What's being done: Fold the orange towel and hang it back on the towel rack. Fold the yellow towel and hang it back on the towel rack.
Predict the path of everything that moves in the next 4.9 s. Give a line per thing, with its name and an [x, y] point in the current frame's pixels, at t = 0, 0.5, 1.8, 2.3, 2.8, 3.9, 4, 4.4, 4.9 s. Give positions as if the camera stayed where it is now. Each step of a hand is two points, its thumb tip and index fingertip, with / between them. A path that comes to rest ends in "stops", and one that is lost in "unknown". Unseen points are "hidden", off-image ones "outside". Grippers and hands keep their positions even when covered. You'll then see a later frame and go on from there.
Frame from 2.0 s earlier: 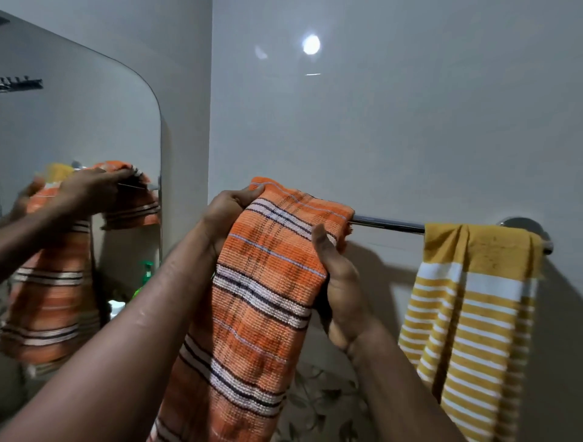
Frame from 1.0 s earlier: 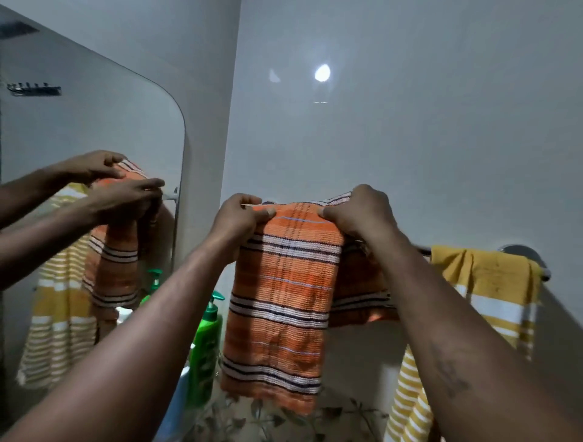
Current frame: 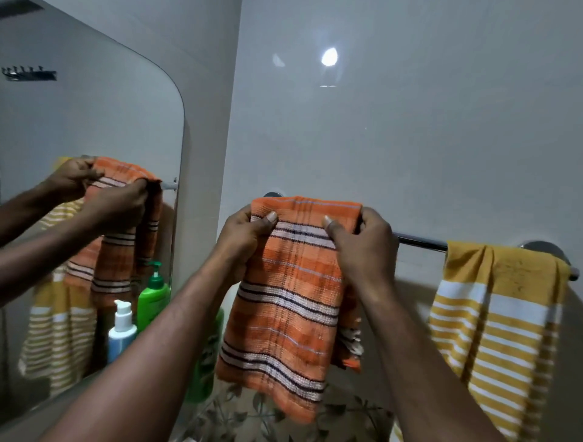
orange plaid towel: [290, 301] [291, 300] [292, 305] [295, 300] [293, 299] [291, 288] stops
yellow and white striped towel: [492, 342] [492, 342] [492, 342] [492, 342] [492, 342] outside outside outside outside
left hand: [275, 219]/[281, 209] [263, 222]/[278, 222] [261, 294]/[268, 292] [265, 320]/[265, 308] [257, 351]/[254, 332] [477, 329]/[474, 335] [467, 353]/[463, 371] outside outside
right hand: [326, 215]/[339, 221] [312, 262]/[312, 271] [301, 279]/[310, 286] [295, 311]/[299, 324] [285, 364]/[303, 377] [502, 388]/[513, 413] [495, 422]/outside outside/[464, 424] outside

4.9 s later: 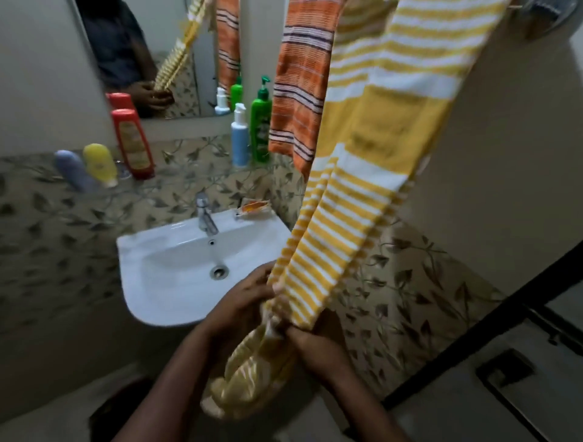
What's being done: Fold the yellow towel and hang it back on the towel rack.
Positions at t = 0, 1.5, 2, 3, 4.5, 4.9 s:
yellow and white striped towel: [346, 200] [303, 390] [299, 403] outside [268, 424] outside
left hand: [282, 291]/[290, 269] [267, 316]/[266, 314] [277, 336]/[264, 343] [237, 327]/[241, 322] [159, 344]/[160, 337] [219, 322]/[236, 320]
right hand: [277, 318]/[276, 329] [284, 289]/[280, 291] [277, 279]/[281, 287] [255, 320]/[268, 326] [315, 310]/[319, 312] [258, 410]/[264, 404]

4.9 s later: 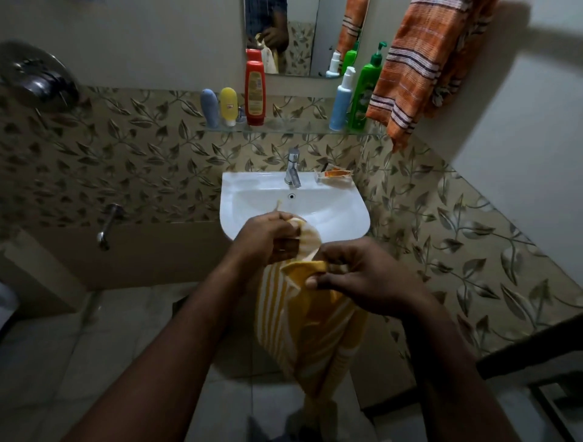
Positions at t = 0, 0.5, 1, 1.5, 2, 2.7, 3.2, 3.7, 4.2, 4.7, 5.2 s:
yellow and white striped towel: [308, 319] [309, 305] [320, 309] [311, 315] [306, 316] [324, 337] [320, 328] [306, 318] [297, 296] [303, 298] [295, 320]
left hand: [293, 225]/[306, 227] [290, 226]/[298, 222] [329, 223]/[324, 235] [325, 259]/[319, 227] [309, 249]/[300, 228] [342, 278]/[333, 254] [336, 281]/[329, 236] [296, 239]/[280, 225] [291, 219]/[275, 231] [309, 237]/[297, 247] [299, 230]/[301, 246]
right hand: [308, 283]/[314, 279] [334, 248]/[347, 247] [332, 226]/[345, 226] [324, 244]/[321, 247] [338, 246]/[341, 257] [334, 242]/[335, 259] [337, 245]/[343, 262] [363, 238]/[364, 258] [351, 251]/[346, 257] [346, 236]/[347, 235] [326, 244]/[319, 247]

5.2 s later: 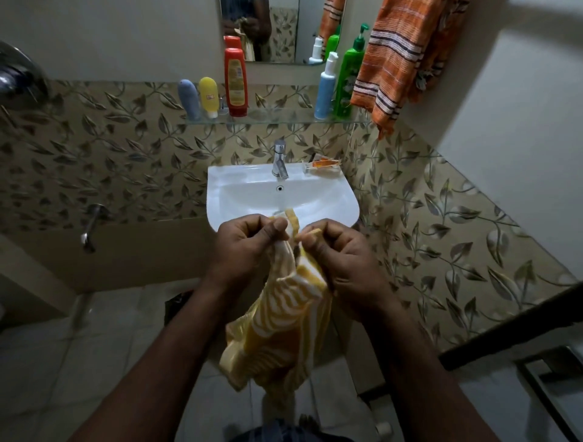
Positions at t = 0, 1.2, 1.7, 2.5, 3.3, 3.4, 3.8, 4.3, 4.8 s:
yellow and white striped towel: [281, 314] [296, 308] [290, 328] [301, 319] [302, 306] [302, 309] [297, 315] [294, 308] [304, 310]
left hand: [282, 222]/[284, 239] [307, 231]/[308, 227] [286, 215]/[286, 222] [302, 215]/[306, 218] [307, 222]/[311, 221] [310, 223]/[307, 216] [317, 234]/[316, 231] [305, 230]/[299, 239] [311, 230]/[316, 227]
right hand: [308, 235]/[302, 238] [315, 227]/[325, 220] [284, 268]/[290, 266] [314, 212]/[322, 213] [322, 212]/[328, 216] [322, 212]/[330, 218] [323, 211]/[333, 216] [326, 221]/[335, 222] [331, 225]/[339, 224]

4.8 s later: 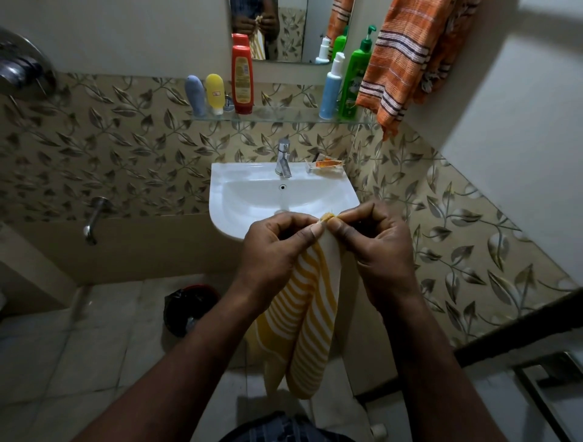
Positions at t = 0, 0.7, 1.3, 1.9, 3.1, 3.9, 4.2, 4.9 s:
yellow and white striped towel: [303, 305] [318, 318] [339, 304] [323, 311] [327, 300] [312, 301] [335, 293] [350, 273]
left hand: [313, 226]/[318, 223] [327, 265]/[320, 262] [329, 270]/[329, 265] [323, 245]/[323, 247] [310, 244]/[309, 244] [309, 248]/[314, 251] [327, 271]/[339, 248] [329, 269]/[319, 272]
right hand: [333, 222]/[341, 221] [354, 217]/[351, 225] [397, 199]/[397, 204] [363, 237]/[347, 221] [382, 215]/[392, 203] [339, 232]/[342, 226] [380, 206]/[384, 200] [406, 189]/[415, 183]

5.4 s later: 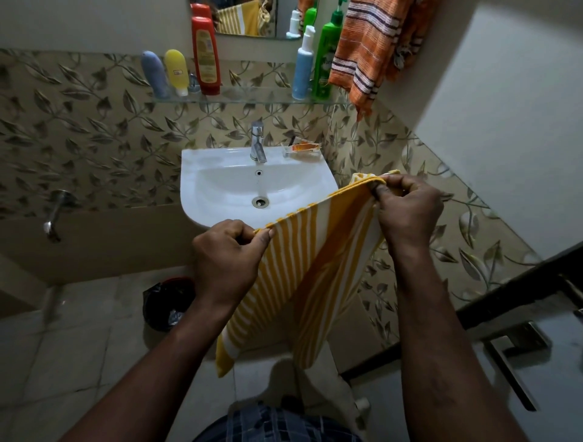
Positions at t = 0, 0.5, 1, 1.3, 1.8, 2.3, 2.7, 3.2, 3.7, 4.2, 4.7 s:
yellow and white striped towel: [310, 260] [308, 260] [278, 308] [290, 309] [320, 280] [325, 269] [324, 275] [316, 273] [308, 272] [288, 294] [276, 312]
left hand: [268, 228]/[255, 246] [268, 229]/[268, 228] [293, 243]/[296, 242] [297, 263]/[290, 250] [283, 254]/[281, 251] [280, 257]/[281, 251] [274, 262]/[270, 259] [255, 244]/[240, 251] [244, 233]/[245, 235] [262, 248]/[274, 243] [276, 265]/[283, 256]
right hand: [375, 179]/[384, 173] [369, 181]/[378, 175] [294, 253]/[296, 239] [320, 239]/[326, 240] [369, 211]/[375, 215] [385, 203]/[389, 209] [378, 200]/[383, 204] [371, 204]/[377, 210] [370, 206]/[374, 212] [333, 245]/[331, 235] [301, 256]/[303, 245]

